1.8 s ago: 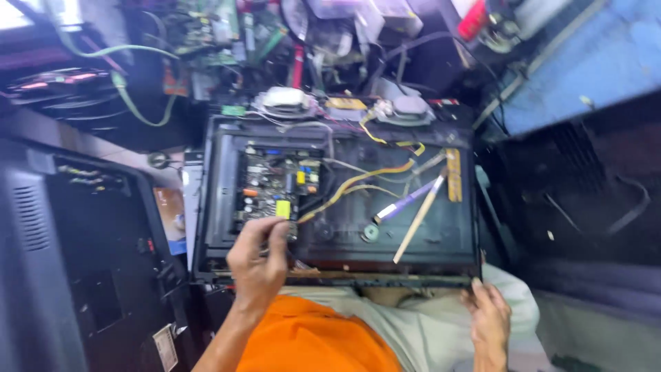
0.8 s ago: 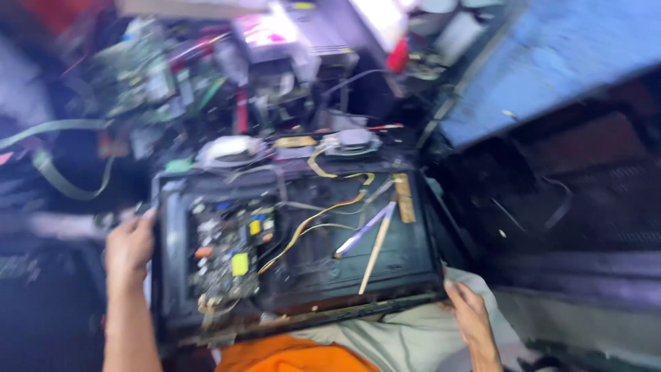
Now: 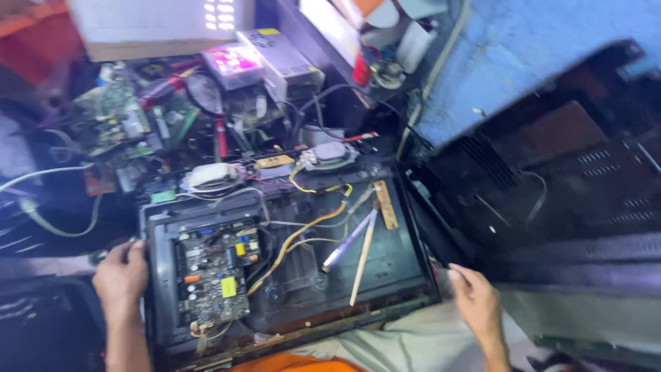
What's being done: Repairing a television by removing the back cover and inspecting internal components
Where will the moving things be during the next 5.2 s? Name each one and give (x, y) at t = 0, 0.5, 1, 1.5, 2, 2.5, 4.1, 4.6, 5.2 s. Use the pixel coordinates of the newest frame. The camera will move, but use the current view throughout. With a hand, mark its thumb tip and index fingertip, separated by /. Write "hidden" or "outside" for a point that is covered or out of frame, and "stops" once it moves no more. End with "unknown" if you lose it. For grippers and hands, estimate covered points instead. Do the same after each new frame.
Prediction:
left hand: (137, 244)/(135, 244) (321, 268)/(312, 274) (332, 270)/(337, 258) (327, 273)/(335, 250) (330, 268)/(331, 266) (335, 268)/(336, 262) unknown
right hand: (455, 276)/(451, 267) (356, 240)/(360, 229) (356, 242)/(354, 228) (357, 243)/(353, 231) (366, 240)/(360, 229) (361, 243)/(357, 234) (284, 166)/(280, 165) (297, 152)/(290, 158) (340, 111)/(321, 125)

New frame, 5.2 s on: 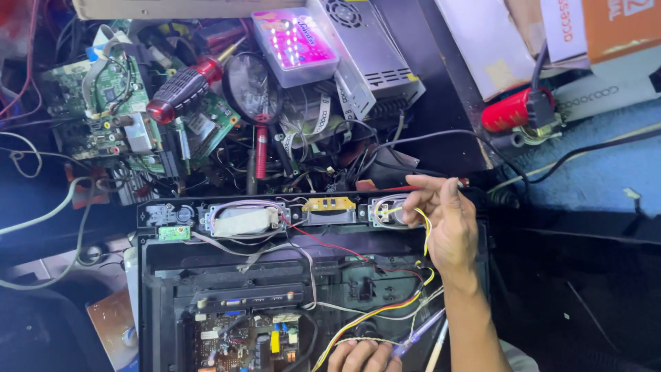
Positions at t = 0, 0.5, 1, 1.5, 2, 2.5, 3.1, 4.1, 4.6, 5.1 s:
left hand: (392, 352)/(394, 353) outside outside outside outside outside outside outside outside outside
right hand: (454, 182)/(411, 181) (382, 222)/(379, 203) outside/(286, 352) outside outside outside outside outside outside outside

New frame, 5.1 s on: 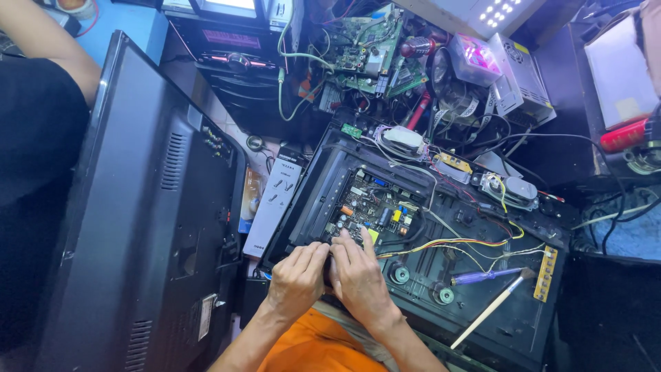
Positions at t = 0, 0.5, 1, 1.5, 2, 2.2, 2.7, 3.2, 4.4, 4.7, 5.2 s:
left hand: (317, 258)/(327, 246) (320, 255)/(325, 258) (315, 261)/(328, 247) (317, 267)/(323, 263) (336, 261)/(339, 252) (332, 258)/(336, 249) (315, 258)/(333, 254) (317, 252)/(330, 252) (352, 280)/(348, 271) (376, 299)/(368, 288) (454, 289)/(446, 285)
right hand: (333, 259)/(330, 245) (334, 261)/(330, 249) (335, 272)/(331, 249) (367, 259)/(351, 247) (380, 266)/(371, 257) (377, 267)/(368, 258) (369, 266)/(368, 258) (368, 264)/(371, 264) (391, 264)/(392, 253) (386, 274)/(384, 261) (520, 297)/(520, 285)

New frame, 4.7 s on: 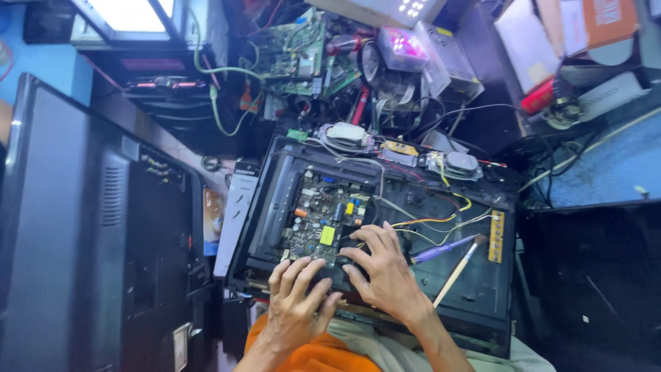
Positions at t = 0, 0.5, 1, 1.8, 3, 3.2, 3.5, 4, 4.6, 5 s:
purple-handled screwdriver: (439, 250) (439, 250) (439, 250) (421, 276) hidden hidden hidden hidden hidden hidden
left hand: (338, 292)/(329, 283) (406, 268)/(399, 266) (392, 208)/(386, 213) (440, 281)/(436, 269) (334, 271)/(331, 246) (333, 272)/(330, 248) (334, 271)/(337, 248) (322, 267)/(326, 245) (329, 271)/(343, 245) (319, 274)/(338, 261)
right hand: (345, 267)/(341, 254) (471, 264)/(470, 252) (449, 254)/(442, 234) (436, 277)/(429, 253) (337, 261)/(332, 262) (337, 263)/(333, 263) (340, 262)/(337, 268) (340, 261)/(327, 262) (335, 265)/(332, 262) (333, 266)/(338, 263)

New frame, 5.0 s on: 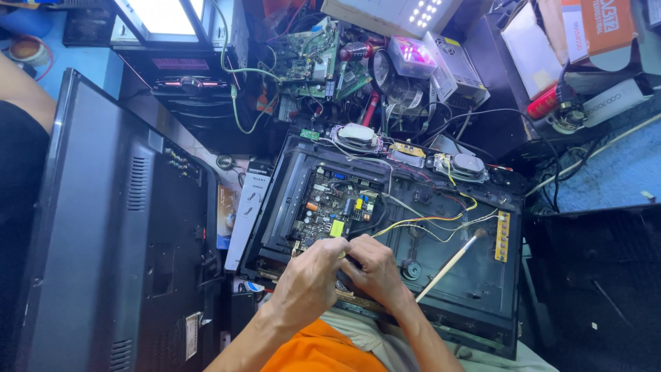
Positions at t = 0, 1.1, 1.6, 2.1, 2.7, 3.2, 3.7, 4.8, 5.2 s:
left hand: (327, 260)/(346, 247) (343, 254)/(348, 241) (327, 250)/(344, 241) (330, 257)/(360, 237) (344, 256)/(354, 243) (350, 254)/(343, 235) (351, 257)/(346, 229) (291, 243)/(292, 224) (318, 269)/(311, 269)
right hand: (339, 257)/(345, 254) (345, 253)/(350, 261) (336, 253)/(339, 254) (340, 254)/(344, 256) (355, 262)/(351, 259) (340, 252)/(339, 254) (341, 251)/(338, 250) (356, 239)/(347, 234) (386, 229)/(367, 227)

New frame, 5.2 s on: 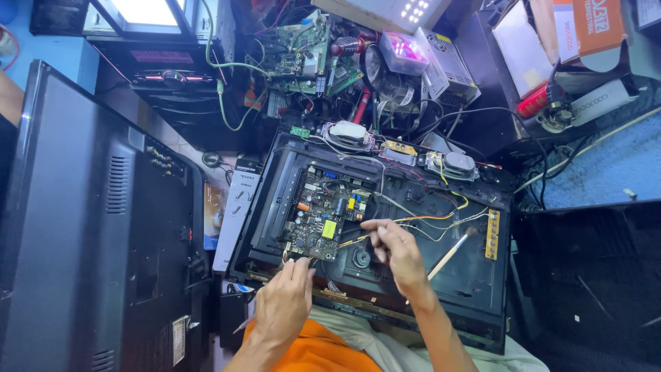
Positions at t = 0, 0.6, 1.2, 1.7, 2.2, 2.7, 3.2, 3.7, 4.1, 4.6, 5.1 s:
purple-handled screwdriver: hidden hidden (314, 280) (309, 277) (320, 293) (311, 285) (313, 284) stops
left hand: (312, 271)/(305, 272) (316, 271)/(315, 267) (333, 274)/(320, 263) (333, 269)/(325, 268) (333, 282)/(337, 264) (320, 272)/(312, 261) (317, 271)/(315, 266) (324, 275)/(314, 270) (322, 273)/(321, 272) stops
right hand: (381, 230)/(362, 228) (345, 251)/(345, 244) (342, 246)/(342, 242) (340, 242)/(344, 242) (348, 252)/(349, 250) (354, 247)/(343, 240) (335, 259)/(346, 259) (343, 256)/(344, 239) (343, 253)/(346, 250) (339, 251)/(344, 250) (338, 257)/(345, 251)

